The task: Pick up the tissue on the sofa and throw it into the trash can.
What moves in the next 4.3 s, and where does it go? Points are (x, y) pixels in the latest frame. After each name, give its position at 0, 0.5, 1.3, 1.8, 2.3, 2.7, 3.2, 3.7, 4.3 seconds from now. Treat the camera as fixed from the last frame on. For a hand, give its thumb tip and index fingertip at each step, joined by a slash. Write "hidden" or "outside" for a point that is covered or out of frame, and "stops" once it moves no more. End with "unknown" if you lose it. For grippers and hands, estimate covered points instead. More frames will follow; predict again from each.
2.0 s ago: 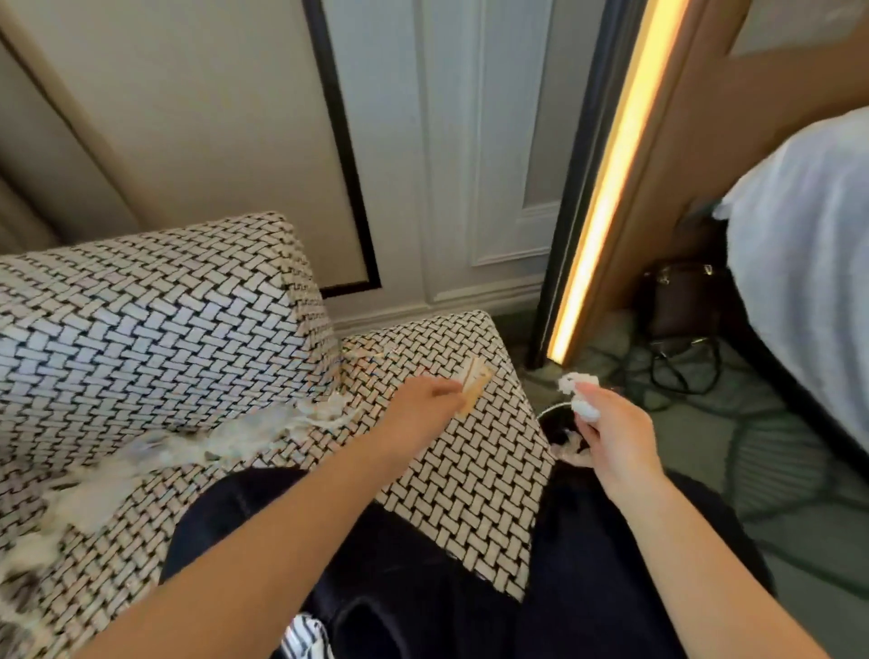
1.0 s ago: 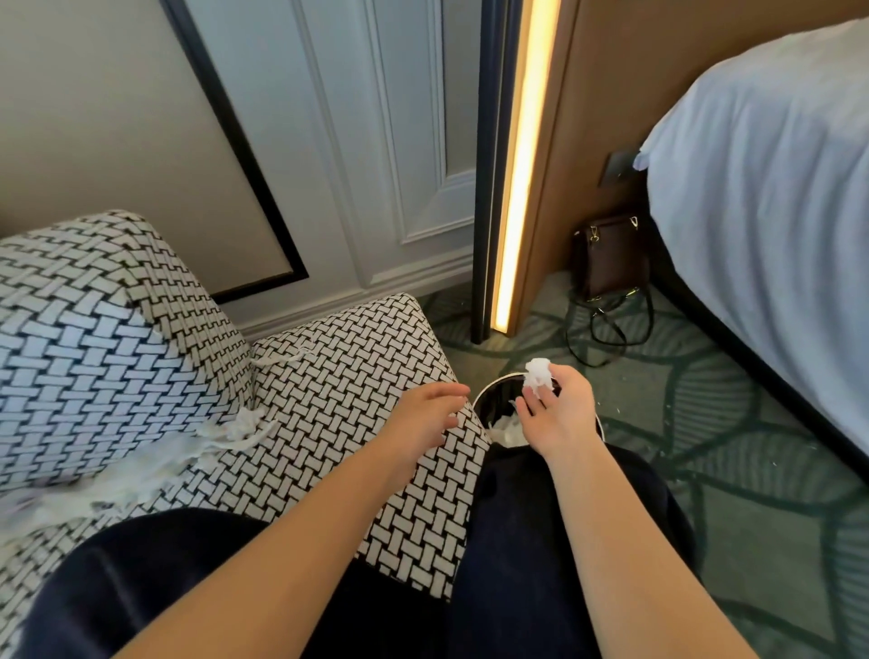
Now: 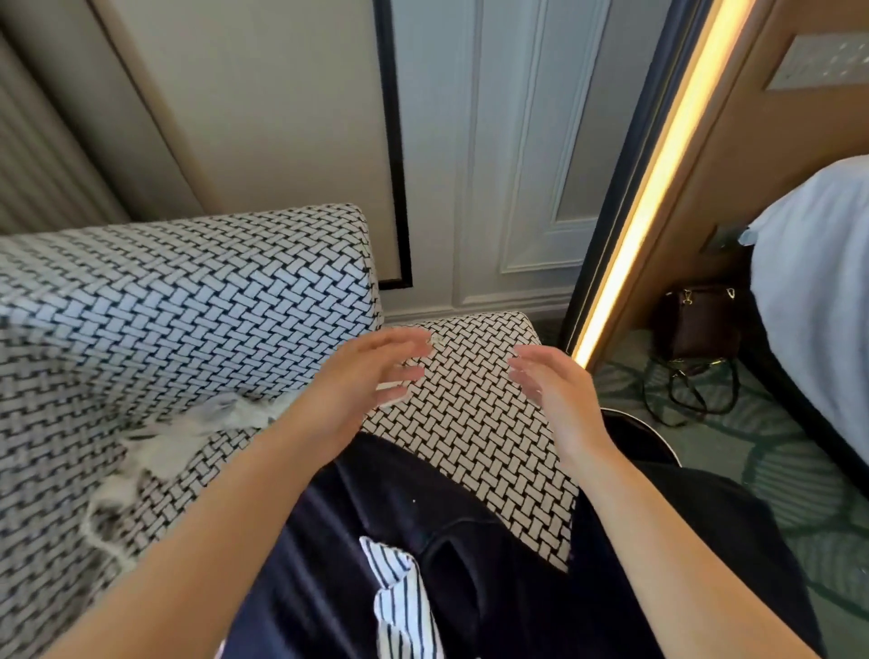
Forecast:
printed paper slip: (180, 421) (180, 421) (180, 421) (180, 421) (180, 421) (180, 421) (180, 421) (166, 408) (126, 455)
white fringed cloth: (197, 428) (197, 428) (197, 428) (197, 428) (197, 428) (197, 428) (197, 428) (325, 424) (336, 422)
left hand: (417, 347)/(435, 336) (152, 431)/(180, 412) (144, 542)/(90, 525) (175, 547)/(108, 511) (167, 550)/(110, 511) (193, 525)/(127, 493) (205, 539)/(125, 493) (200, 536)/(124, 494) (204, 532)/(126, 489)
right hand: (517, 357)/(509, 346) (230, 380)/(205, 378) (158, 525)/(128, 493) (166, 515)/(135, 489) (150, 464)/(163, 449) (155, 466)/(153, 430) (168, 480)/(150, 450) (144, 459)/(171, 453) (161, 438)/(189, 425)

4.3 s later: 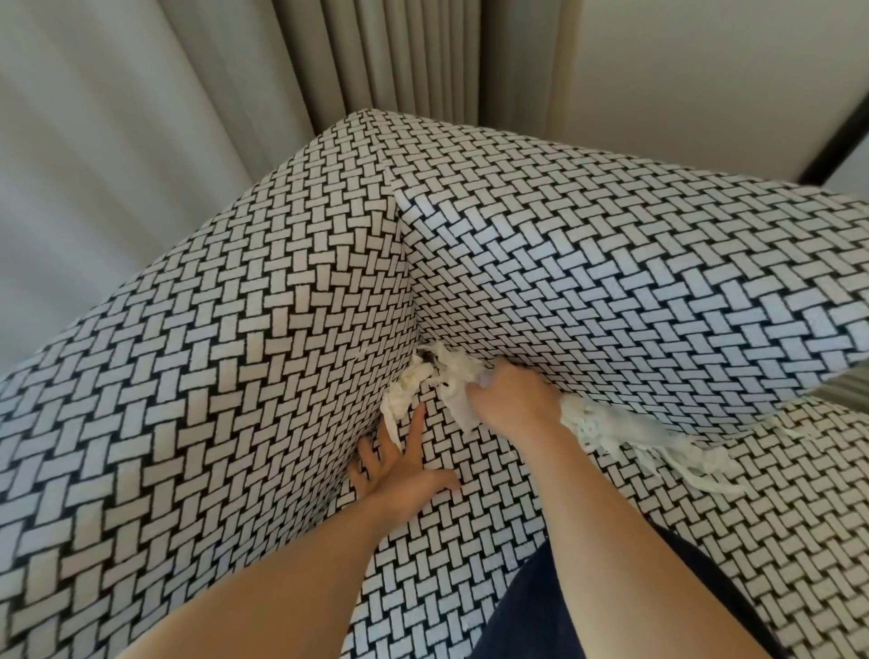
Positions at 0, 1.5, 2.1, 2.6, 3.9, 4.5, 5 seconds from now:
printed paper slip: (466, 404) (472, 418) stops
white fringed cloth: (573, 414) (552, 404) (588, 417) (587, 419) (595, 422) (596, 419) (571, 431)
right hand: (472, 378)/(491, 373) (438, 409)/(439, 358) (498, 387)/(513, 399) (508, 401)/(517, 378) (533, 408)/(534, 400) (537, 402)/(530, 392) (518, 422)/(543, 369)

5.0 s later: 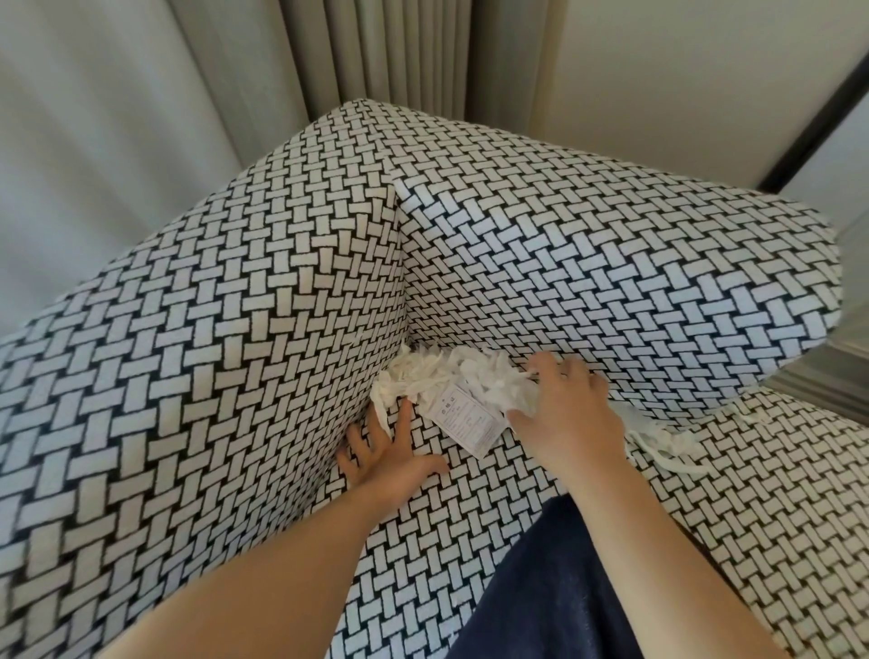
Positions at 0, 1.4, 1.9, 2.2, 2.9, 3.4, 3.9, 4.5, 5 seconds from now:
crumpled white tissue: (426, 371) (426, 371) (426, 371) (426, 371) (426, 371) (395, 431) (449, 442) outside outside
cream tissue wad: hidden hidden hidden (443, 378) (447, 413) (431, 412) (533, 448) outside outside
printed paper slip: (463, 414) (463, 414) (449, 415) (453, 432) stops
left hand: (446, 465)/(399, 393) (427, 433)/(401, 389) (447, 391)/(424, 380) (444, 399)/(438, 379) (421, 461)/(436, 422) (393, 454)/(347, 353) (428, 384)/(435, 369) outside outside
right hand: (509, 409)/(532, 359) (482, 392)/(479, 358) (456, 404)/(447, 378) (457, 398)/(459, 376) (455, 407)/(449, 389) (439, 444)/(432, 422) (549, 454)/(554, 428) outside outside

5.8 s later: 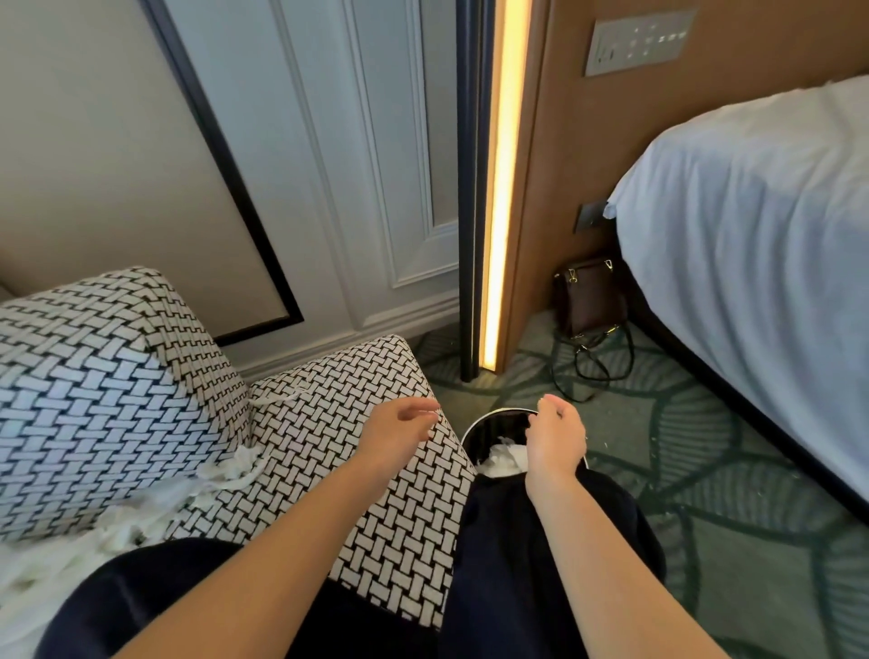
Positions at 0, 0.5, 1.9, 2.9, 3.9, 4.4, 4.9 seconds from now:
crumpled white tissue: hidden hidden (14, 599) outside outside outside (84, 536)
printed paper slip: outside outside outside outside (34, 657) outside outside
left hand: (433, 414)/(440, 402) (345, 406)/(356, 395) outside outside outside outside outside
right hand: (549, 403)/(544, 392) (442, 390)/(434, 393) outside outside outside outside (87, 525)/(74, 498)

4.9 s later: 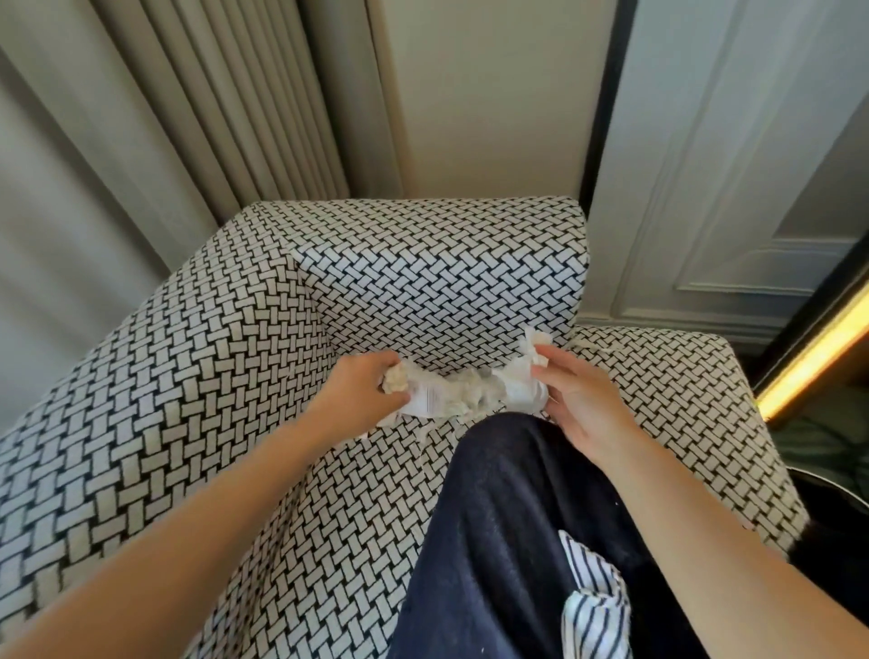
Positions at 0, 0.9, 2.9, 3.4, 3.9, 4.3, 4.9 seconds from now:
crumpled white tissue: (524, 376) outside hidden hidden hidden hidden hidden
printed paper slip: (420, 394) (817, 416) hidden hidden hidden hidden hidden
large white tissue: hidden hidden hidden hidden (529, 378) (529, 378) (436, 378)
left hand: (412, 390)/(406, 365) (819, 404)/(814, 378) outside (787, 418)/(803, 419) (492, 374)/(506, 368) (407, 395)/(420, 389) (396, 415)/(407, 406)
right hand: (529, 370)/(527, 348) outside outside outside (614, 372)/(597, 368) (469, 355)/(464, 366) (453, 395)/(456, 394)

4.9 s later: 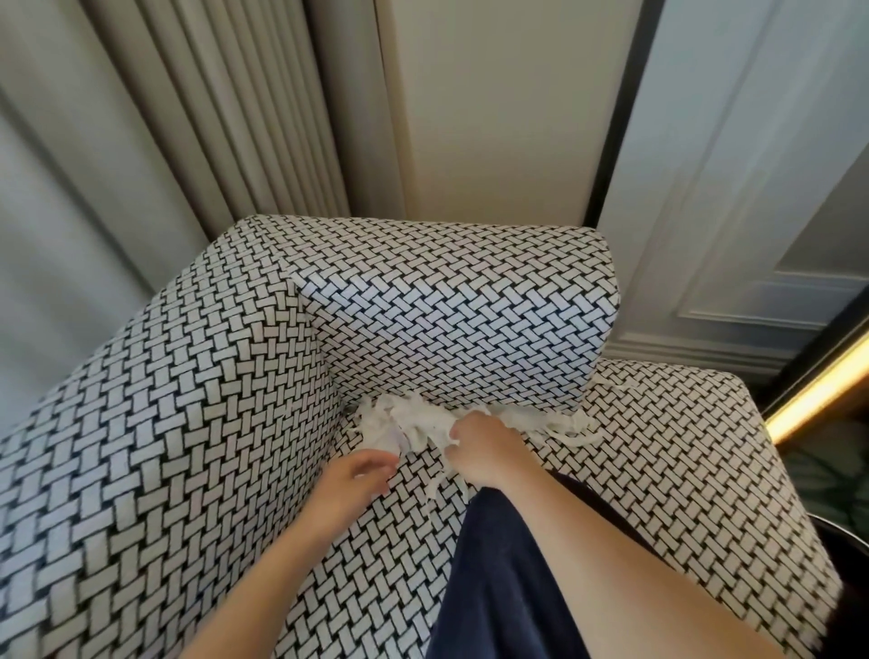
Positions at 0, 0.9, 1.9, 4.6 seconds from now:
large white tissue: (434, 425) (482, 416) (502, 412) outside
left hand: (391, 468)/(404, 458) (469, 423)/(460, 404) (467, 405)/(453, 373) outside
right hand: (453, 444)/(454, 440) (495, 412)/(494, 401) (533, 408)/(539, 385) outside

